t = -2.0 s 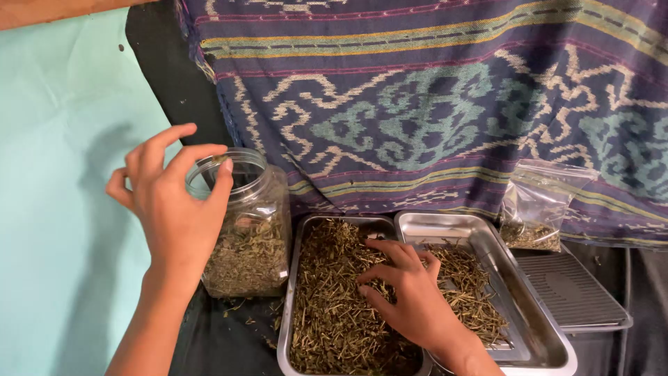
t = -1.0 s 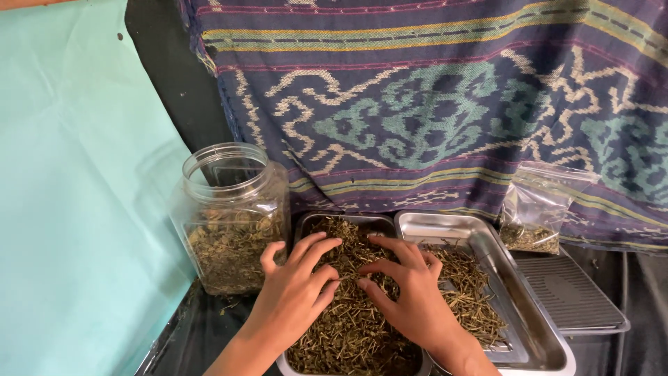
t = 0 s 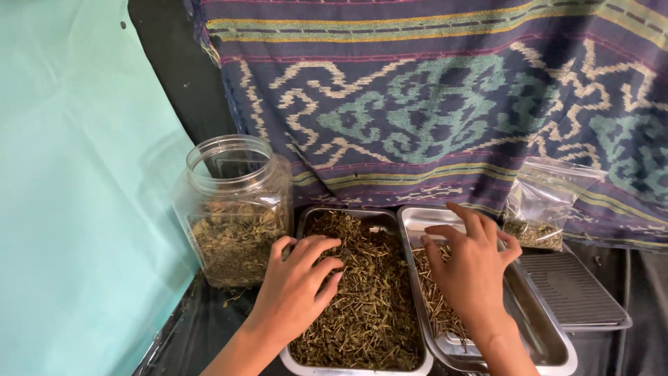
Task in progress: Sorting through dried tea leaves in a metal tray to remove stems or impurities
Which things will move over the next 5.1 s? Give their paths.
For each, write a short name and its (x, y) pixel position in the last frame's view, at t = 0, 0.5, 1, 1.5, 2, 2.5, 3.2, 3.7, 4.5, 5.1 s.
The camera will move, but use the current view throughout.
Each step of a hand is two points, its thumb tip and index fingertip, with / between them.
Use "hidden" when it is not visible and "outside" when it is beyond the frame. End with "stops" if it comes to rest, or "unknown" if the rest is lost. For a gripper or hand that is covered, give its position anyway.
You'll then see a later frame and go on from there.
left hand: (339, 275)/(339, 267) (337, 271)/(337, 268) (337, 272)/(339, 269) (359, 291)/(359, 273) (365, 294)/(359, 283) (343, 272)/(341, 266) (245, 184)/(254, 170) (342, 274)/(339, 261) stops
right hand: (425, 244)/(429, 237) (369, 292)/(377, 293) (373, 299)/(372, 298) (371, 289)/(370, 288) (365, 291)/(367, 293) (374, 288)/(373, 288) (366, 294)/(368, 292) (367, 296)/(369, 295) (377, 313)/(381, 288) (378, 270)/(383, 269)

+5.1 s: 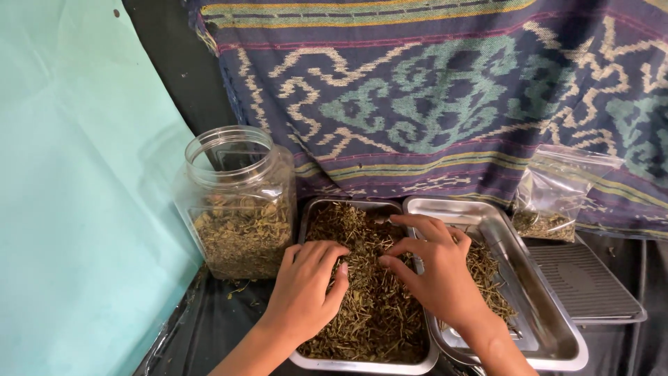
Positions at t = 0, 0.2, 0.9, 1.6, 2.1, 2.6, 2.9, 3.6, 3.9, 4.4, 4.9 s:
thin dried tea stem: hidden hidden hidden hidden hidden hidden (389, 279) (424, 242) hidden hidden hidden
left hand: (345, 266)/(347, 255) (343, 265)/(345, 252) (343, 265)/(345, 252) (354, 272)/(354, 266) (354, 274)/(353, 263) (348, 274)/(352, 264) (348, 270)/(351, 261) (349, 271)/(352, 263) (341, 265)/(340, 251) (348, 273)/(348, 269) (332, 258)/(341, 242)
right hand: (382, 263)/(387, 262) (388, 275)/(396, 276) (366, 301)/(370, 298) (370, 289)/(367, 274) (427, 263)/(424, 262) (392, 299)/(384, 270) (393, 285)/(390, 278) (432, 253)/(432, 248) (432, 251)/(433, 245) (372, 300)/(372, 287) (356, 314)/(348, 300)

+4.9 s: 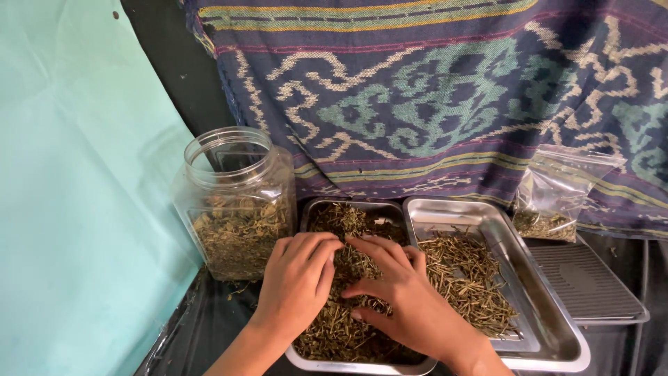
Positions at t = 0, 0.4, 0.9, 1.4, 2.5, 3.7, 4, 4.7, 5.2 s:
thin dried tea stem: hidden hidden hidden hidden hidden hidden (379, 297) (372, 286) (368, 275)
left hand: (331, 258)/(340, 243) (321, 254)/(335, 237) (355, 273)/(358, 265) (346, 272)/(347, 272) (375, 300)/(372, 294) (362, 284)/(361, 282) (380, 305)/(371, 291) (374, 290)/(368, 292) (372, 280)/(364, 279)
right hand: (355, 314)/(347, 301) (344, 313)/(344, 309) (373, 273)/(370, 269) (428, 266)/(427, 264) (383, 299)/(384, 297) (390, 304)/(392, 301) (381, 300)/(382, 299) (369, 292)/(383, 292) (367, 283)/(365, 286)

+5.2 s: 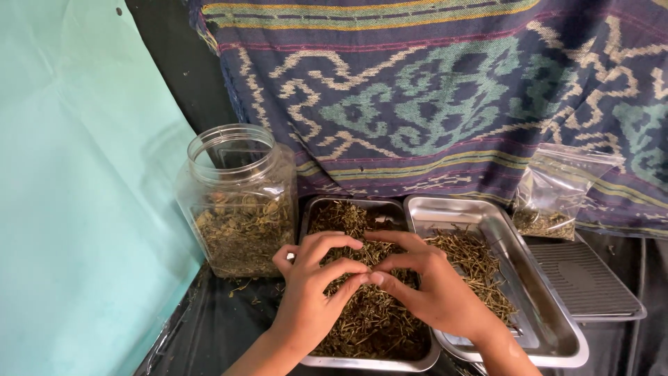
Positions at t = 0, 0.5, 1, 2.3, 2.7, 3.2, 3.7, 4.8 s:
thin dried tea stem: (369, 273) (429, 240) hidden hidden hidden hidden hidden hidden
left hand: (374, 278)/(366, 276) (348, 271)/(345, 274) (346, 266)/(344, 267) (347, 271)/(345, 274) (346, 269)/(345, 270) (348, 268)/(347, 251) (351, 272)/(353, 262) (355, 275)/(354, 270)
right hand: (369, 280)/(367, 283) (432, 245)/(434, 242) (386, 297)/(389, 299) (396, 282)/(395, 283) (439, 254)/(436, 258) (407, 261)/(404, 257) (396, 258)/(383, 245) (372, 277)/(373, 276)

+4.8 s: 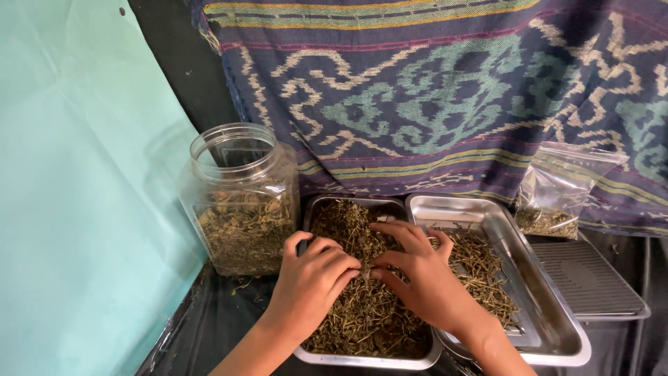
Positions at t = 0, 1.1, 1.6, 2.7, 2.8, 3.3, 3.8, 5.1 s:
thin dried tea stem: (365, 272) (374, 271) (372, 267) (466, 243) hidden hidden hidden hidden
left hand: (356, 273)/(355, 269) (363, 283)/(375, 256) (360, 269)/(359, 264) (351, 264)/(349, 261) (352, 265)/(351, 264) (350, 263)/(352, 256) (345, 268)/(342, 272) (348, 244)/(347, 237)
right hand: (373, 276)/(374, 275) (375, 275)/(375, 271) (381, 273)/(383, 273) (469, 244)/(466, 248) (458, 250)/(453, 249) (369, 299)/(361, 286) (389, 269)/(389, 270) (390, 269)/(387, 270)

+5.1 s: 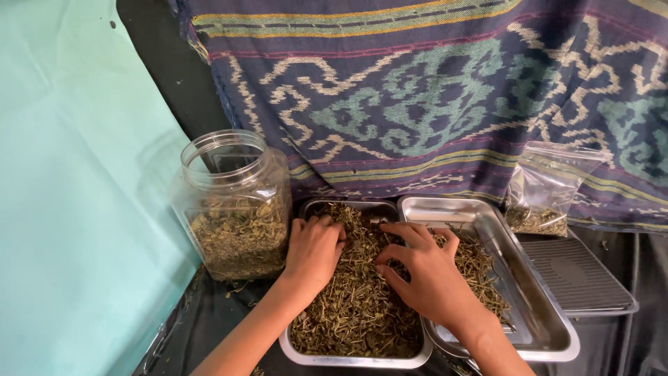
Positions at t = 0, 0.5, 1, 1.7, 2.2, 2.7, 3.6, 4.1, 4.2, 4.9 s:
long pale tea stem: hidden (358, 253) (374, 243) (363, 257) (406, 236) hidden hidden hidden hidden hidden
left hand: (341, 246)/(340, 238) (347, 257)/(346, 254) (341, 253)/(340, 250) (343, 261)/(343, 255) (344, 260)/(346, 256) (347, 261)/(347, 257) (356, 270)/(355, 262) (357, 271)/(358, 266) (357, 269)/(358, 264) (343, 258)/(346, 254)
right hand: (381, 269)/(379, 270) (370, 266)/(366, 257) (392, 246)/(395, 241) (384, 255)/(384, 252) (414, 247)/(416, 239) (366, 281)/(370, 272) (370, 276)/(372, 272) (366, 273)/(365, 269) (368, 272)/(369, 271) (385, 331)/(394, 275)

